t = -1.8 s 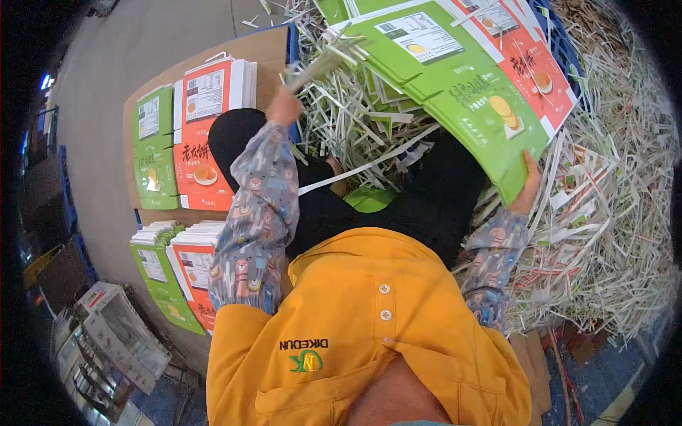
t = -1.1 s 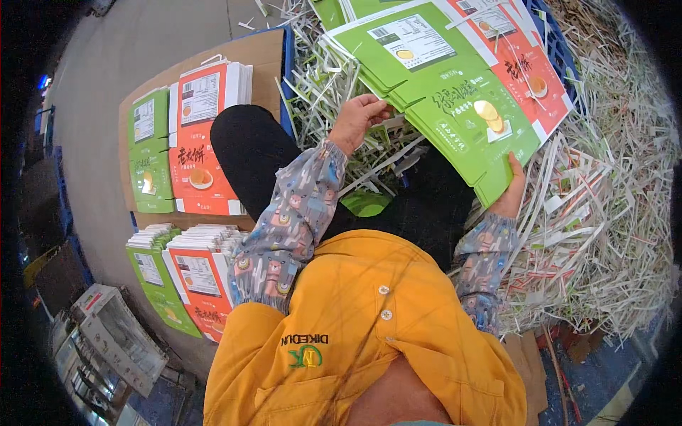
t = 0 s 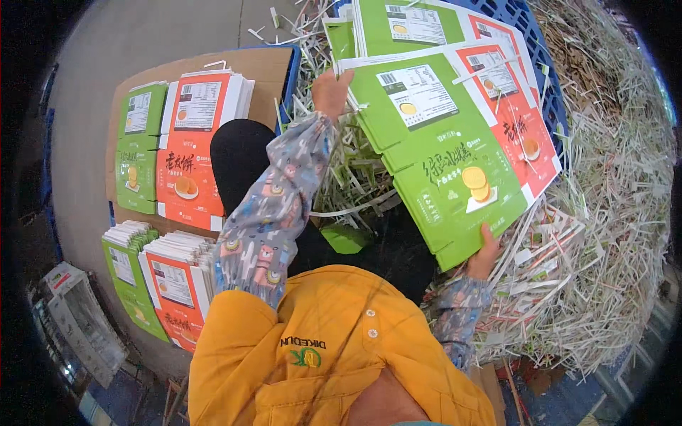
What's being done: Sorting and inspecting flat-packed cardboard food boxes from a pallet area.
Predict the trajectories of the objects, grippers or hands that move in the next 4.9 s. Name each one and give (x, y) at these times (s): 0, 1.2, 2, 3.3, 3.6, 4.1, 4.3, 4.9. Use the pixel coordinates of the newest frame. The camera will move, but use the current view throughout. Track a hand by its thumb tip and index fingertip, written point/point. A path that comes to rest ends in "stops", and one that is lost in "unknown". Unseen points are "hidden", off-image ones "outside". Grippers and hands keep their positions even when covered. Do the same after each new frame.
bundle of green flat box blanks: (439, 154) (412, 154) (398, 149) (477, 190) (189, 216) (609, 353) (546, 166) (455, 132)
bundle of orange flat box blanks: (514, 115) (496, 127) (489, 119) (481, 125) (481, 124) (483, 137) stops
left hand: (350, 72)/(344, 73) (374, 187)/(374, 181) (345, 176)/(346, 170) (195, 166)/(217, 125) (67, 292)/(69, 264) (156, 82)/(176, 54) (362, 59)/(373, 46) (328, 103)/(299, 60)
right hand: (487, 225)/(485, 216) (428, 222)/(422, 214) (503, 179)/(504, 169) (421, 113)/(429, 93) (428, 113)/(435, 92) (519, 107)/(527, 99) (559, 126)/(580, 118) (496, 104)/(511, 86)

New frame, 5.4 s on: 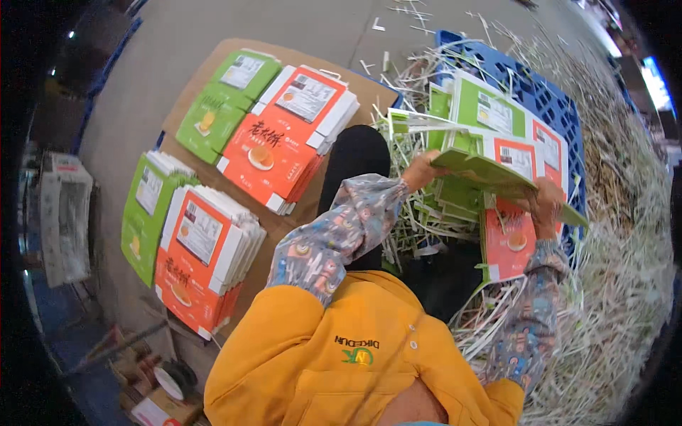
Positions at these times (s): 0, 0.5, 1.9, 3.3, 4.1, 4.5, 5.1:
bundle of green flat box blanks: (492, 176) (456, 99) (226, 99) (250, 98) stops
bundle of orange flat box blanks: (509, 208) (509, 208) (510, 199) (513, 210) (480, 208) (482, 208) (495, 206)
bunch of curled white trim strips: hidden hidden hidden (494, 290) (453, 280) (456, 283) (462, 285)
bunch of long white trim strips: (421, 122) (421, 122) (421, 122) (421, 122) (426, 101) (425, 101) (438, 108)
left hand: (452, 170)/(454, 156) (383, 125)/(389, 109) (217, 144)/(215, 146) (352, 99)/(352, 92) (446, 218)/(447, 216) (454, 229)/(453, 227) (470, 239)/(469, 237)
right hand: (528, 186)/(539, 184) (551, 115)/(558, 111) (487, 193)/(490, 192) (499, 276)/(500, 273) (515, 289)/(510, 288) (515, 292)/(512, 288) (497, 281)/(487, 277)

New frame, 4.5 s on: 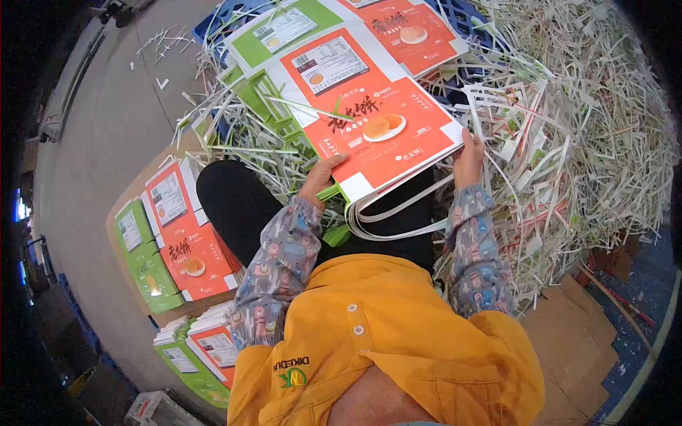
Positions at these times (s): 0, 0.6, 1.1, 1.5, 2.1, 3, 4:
bundle of orange flat box blanks: (358, 102) (359, 93) (367, 85) (364, 83) (358, 88) (366, 97) (390, 87)
bunch of curled white trim strips: (403, 186) (400, 190) (408, 184) (406, 186) (484, 132) hidden hidden
bunch of long white trim strips: (229, 94) (243, 88) (258, 78) (255, 80) (244, 78) (231, 102) (234, 127)
left hand: (345, 153)/(347, 150) (359, 150)/(362, 146) (349, 139)/(349, 128) (345, 131)/(348, 123) (337, 139)/(339, 132) (356, 167)/(360, 175) (327, 140)/(316, 140)
right hand: (465, 133)/(461, 130) (427, 152)/(416, 157) (443, 154)/(424, 159) (453, 155)/(444, 167) (507, 135)/(507, 133) (407, 145)/(403, 137) (463, 126)/(462, 116)

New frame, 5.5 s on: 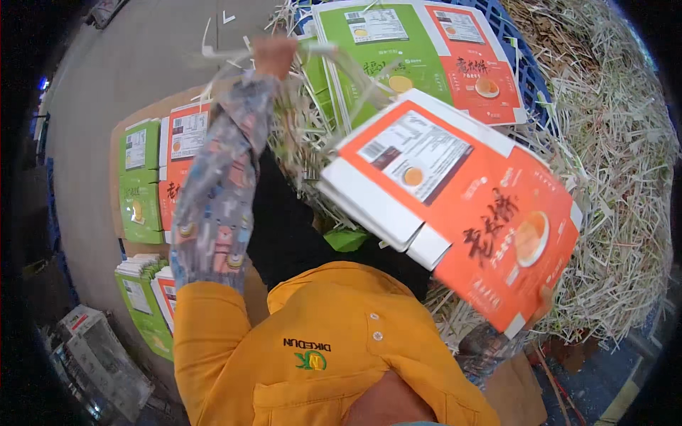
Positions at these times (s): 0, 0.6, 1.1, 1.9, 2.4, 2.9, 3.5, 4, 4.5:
bundle of orange flat box blanks: (469, 208) (426, 145) (408, 145) (387, 147) (358, 140) (318, 123) (177, 75) (211, 29) (409, 41)
bunch of long white trim strips: (309, 51) (388, 47) (388, 47) (364, 41) (419, 63) (516, 132) (487, 36) (612, 252) hidden
left hand: (303, 43)/(305, 42) (361, 137)/(355, 136) (360, 174)/(363, 163) (341, 173)/(340, 156) (290, 143)/(296, 121) (210, 150)/(229, 107) (73, 152)/(87, 109) (135, 56)/(149, 27) (339, 35)/(365, 6)
right hand: (543, 287)/(540, 261) (426, 221)/(432, 208) (476, 215)/(469, 212) (442, 150)/(441, 160) (462, 165)/(463, 166) (541, 146)/(541, 143) (558, 97)/(553, 84) (622, 162)/(629, 146) (630, 226)/(644, 223)

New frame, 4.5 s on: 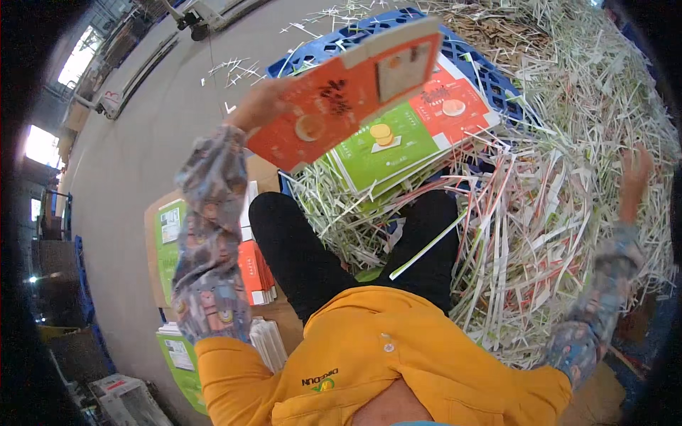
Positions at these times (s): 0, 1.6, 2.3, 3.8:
bundle of orange flat box blanks: (346, 96) (327, 138) (219, 240) (219, 244)
left hand: (299, 110)/(309, 83) (301, 177)/(297, 168) (240, 287)/(237, 284) (311, 180)/(312, 174)
right hand: (612, 144)/(621, 131) (389, 85)/(388, 77) (230, 159)/(226, 155) (396, 181)/(396, 176)

